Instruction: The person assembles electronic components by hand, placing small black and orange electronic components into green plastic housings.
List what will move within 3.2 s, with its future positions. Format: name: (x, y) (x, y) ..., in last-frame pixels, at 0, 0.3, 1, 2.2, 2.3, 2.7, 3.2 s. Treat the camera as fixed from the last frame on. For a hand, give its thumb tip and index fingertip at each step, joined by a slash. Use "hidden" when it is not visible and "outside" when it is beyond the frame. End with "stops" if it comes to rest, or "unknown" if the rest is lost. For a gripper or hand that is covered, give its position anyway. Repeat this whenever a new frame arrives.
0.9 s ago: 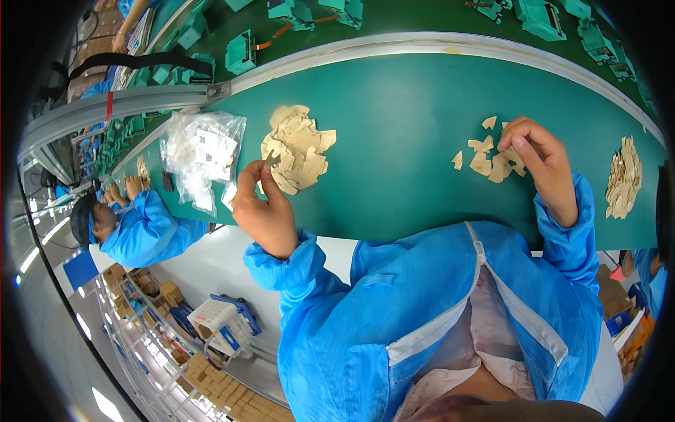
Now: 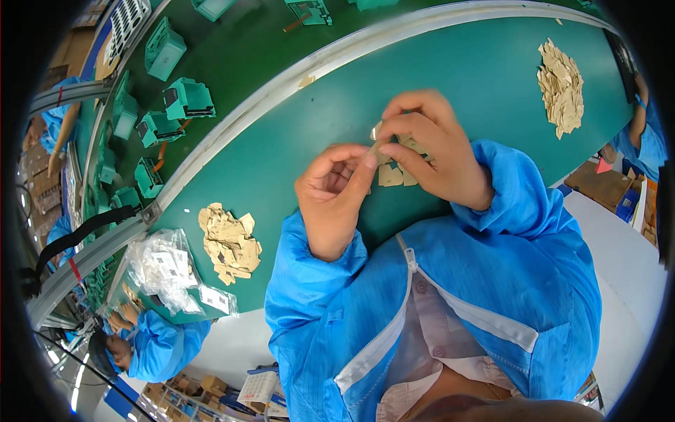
small black and orange component with tan backing: (378, 154) (372, 157) (375, 156) (380, 154) (374, 149) (382, 155) (365, 146)
left hand: (371, 162)/(367, 148) (369, 160)/(365, 149) (374, 164)/(370, 154) (371, 162)/(368, 151) (366, 160)/(363, 149) (377, 162)/(374, 151) (359, 158)/(350, 141)
right hand: (384, 149)/(385, 136) (382, 160)/(380, 147) (384, 158)/(387, 150) (394, 145)/(390, 142) (399, 135)/(399, 129) (387, 155)/(391, 145) (410, 126)/(408, 117)

